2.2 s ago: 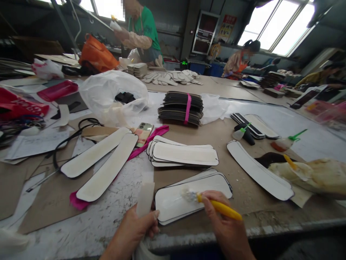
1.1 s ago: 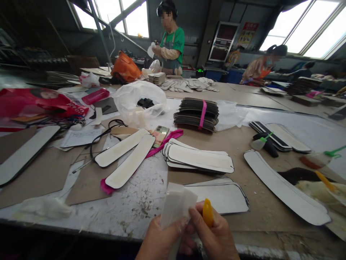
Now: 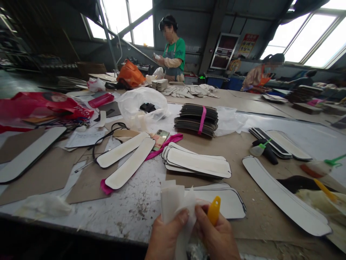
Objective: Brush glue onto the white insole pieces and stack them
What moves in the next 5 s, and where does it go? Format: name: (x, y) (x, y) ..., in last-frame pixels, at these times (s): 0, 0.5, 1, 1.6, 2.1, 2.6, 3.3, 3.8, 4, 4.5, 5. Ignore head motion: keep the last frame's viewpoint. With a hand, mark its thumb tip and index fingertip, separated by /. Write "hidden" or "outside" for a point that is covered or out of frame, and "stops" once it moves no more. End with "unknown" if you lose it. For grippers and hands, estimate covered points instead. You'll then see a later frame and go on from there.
yellow-handled glue brush: (211, 220) (193, 207) (182, 197) (176, 200) (242, 202) (236, 199) (249, 210) (246, 205) (253, 211) (258, 225) (256, 225)
bunch of thin white strips: (172, 213) (146, 213) (155, 205) (161, 202) (162, 200) (162, 198) (154, 201) (143, 211) (142, 215) (139, 213) (139, 210)
white black-edged insole piece: (208, 202) (208, 202) (208, 202) (208, 202) (208, 202) (208, 202) (200, 199) (198, 204) (199, 209) (196, 214) (193, 214)
thin translucent white strip: (187, 217) (192, 214) (196, 212) (202, 207) (202, 203) (197, 204) (198, 201) (198, 206) (199, 210) (197, 215) (194, 214)
left hand: (190, 210)/(189, 207) (165, 208)/(157, 210) (168, 202)/(164, 210) (172, 201)/(168, 206) (173, 202)/(166, 207) (174, 202)/(165, 210) (170, 202)/(160, 214) (159, 204)/(150, 224) (157, 206)/(151, 217) (154, 203)/(153, 206) (155, 203)/(155, 207)

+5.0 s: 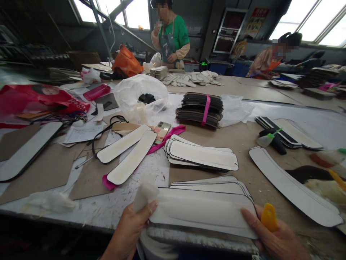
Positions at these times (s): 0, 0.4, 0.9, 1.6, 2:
yellow-handled glue brush: (269, 221) (268, 231) (281, 227) (257, 163) (258, 167)
bunch of thin white strips: (143, 207) (148, 202) (152, 200) (159, 158) (157, 156)
white black-edged insole piece: (201, 211) (203, 213) (209, 206) (202, 153) (202, 153)
thin translucent white strip: (201, 209) (202, 212) (209, 206) (202, 153) (202, 153)
left hand: (159, 200)/(159, 202) (165, 200)/(157, 218) (163, 191)/(162, 210) (168, 150)/(166, 157) (171, 150)/(166, 154)
right hand: (243, 208)/(253, 234) (250, 207)/(251, 226) (253, 207)/(253, 223) (242, 158)/(246, 173) (246, 163)/(247, 173)

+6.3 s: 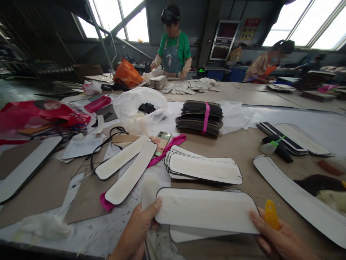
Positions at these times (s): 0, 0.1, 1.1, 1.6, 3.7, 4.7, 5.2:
yellow-handled glue brush: (271, 220) (269, 203) (253, 172) (277, 221) (211, 258) (226, 235) (215, 233)
bunch of thin white strips: (150, 206) (152, 189) (159, 164) hidden (162, 226) (163, 226) (153, 227)
white black-edged insole piece: (207, 210) (206, 194) (198, 169) stops
thin translucent white strip: (207, 210) (206, 194) (198, 169) stops
left hand: (164, 197)/(164, 202) (166, 185)/(162, 196) (167, 156)/(165, 166) unknown
right hand: (244, 208)/(259, 229) (244, 196)/(261, 222) (244, 168)/(249, 181) (274, 203)/(256, 210) (203, 257)/(199, 246) (226, 229)/(221, 226) unknown

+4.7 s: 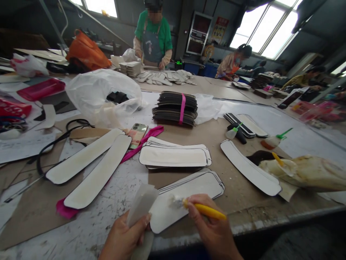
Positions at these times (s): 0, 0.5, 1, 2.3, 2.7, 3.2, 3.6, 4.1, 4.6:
yellow-handled glue brush: (198, 207) (188, 208) (176, 208) (175, 197) (158, 197) (159, 200) (216, 185) (211, 184) (227, 183)
bunch of thin white strips: (141, 215) (129, 219) (119, 231) (133, 219) (132, 212) (139, 206) (140, 208) (143, 206) (142, 205)
thin translucent white strip: hidden hidden (145, 206) (178, 209) (179, 200) (184, 198) stops
left hand: (152, 211)/(145, 227) (138, 205)/(133, 224) (141, 222)/(143, 244) (150, 211)/(148, 216) (147, 206)/(141, 225) (151, 202)/(147, 214) (153, 204)/(145, 220) (154, 206)/(147, 222) (156, 206)/(148, 223)

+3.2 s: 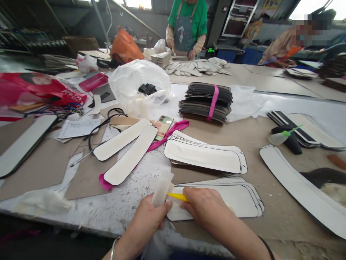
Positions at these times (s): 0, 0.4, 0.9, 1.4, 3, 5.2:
yellow-handled glue brush: (180, 197) (249, 199) (242, 196) (267, 201) (279, 207) hidden
bunch of thin white strips: (161, 199) (162, 200) (164, 199) (163, 198) (152, 178) hidden
white black-edged insole piece: (212, 202) (212, 202) (212, 202) (212, 202) (208, 184) (201, 157)
thin translucent white strip: (208, 204) (209, 202) (207, 203) (209, 203) (208, 184) (201, 157)
left hand: (173, 199)/(167, 209) (174, 201)/(166, 213) (175, 202)/(167, 216) (177, 203)/(167, 217) (166, 174)/(160, 182) unknown
right hand: (188, 203)/(189, 204) (247, 200)/(247, 204) (243, 198)/(245, 201) (257, 198)/(260, 206) (260, 179)/(264, 197) unknown

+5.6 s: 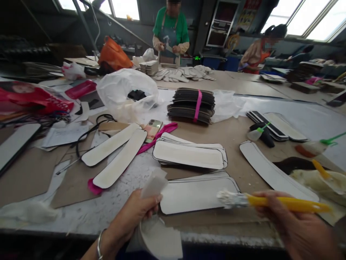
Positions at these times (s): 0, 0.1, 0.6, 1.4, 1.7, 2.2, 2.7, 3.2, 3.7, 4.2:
yellow-handled glue brush: (273, 202) (224, 198) (195, 197) (242, 201) (259, 202) (238, 204) (298, 218) (193, 223) (206, 229) (261, 214)
bunch of thin white strips: (153, 204) (152, 205) (151, 202) (151, 200) (151, 199) (152, 200) (141, 203) (153, 221) (165, 228) (140, 220)
thin translucent white strip: hidden hidden hidden hidden hidden hidden hidden (171, 212) (191, 207) (240, 217)
left hand: (165, 195)/(158, 206) (164, 196)/(158, 207) (160, 195)/(156, 207) (160, 195)/(155, 209) (161, 195)/(155, 209) (163, 197)/(155, 208) (151, 194)/(147, 207) (172, 219)/(174, 229) (185, 229)/(185, 229) (158, 218)/(155, 222)
right hand: (251, 195)/(246, 193) (224, 193)/(221, 193) (193, 189)/(193, 193) (232, 194)/(233, 194) (248, 196)/(246, 192) (234, 198)/(230, 196) (276, 205)/(267, 201) (174, 219)/(176, 220) (192, 212)/(191, 216) (222, 210)/(232, 226)

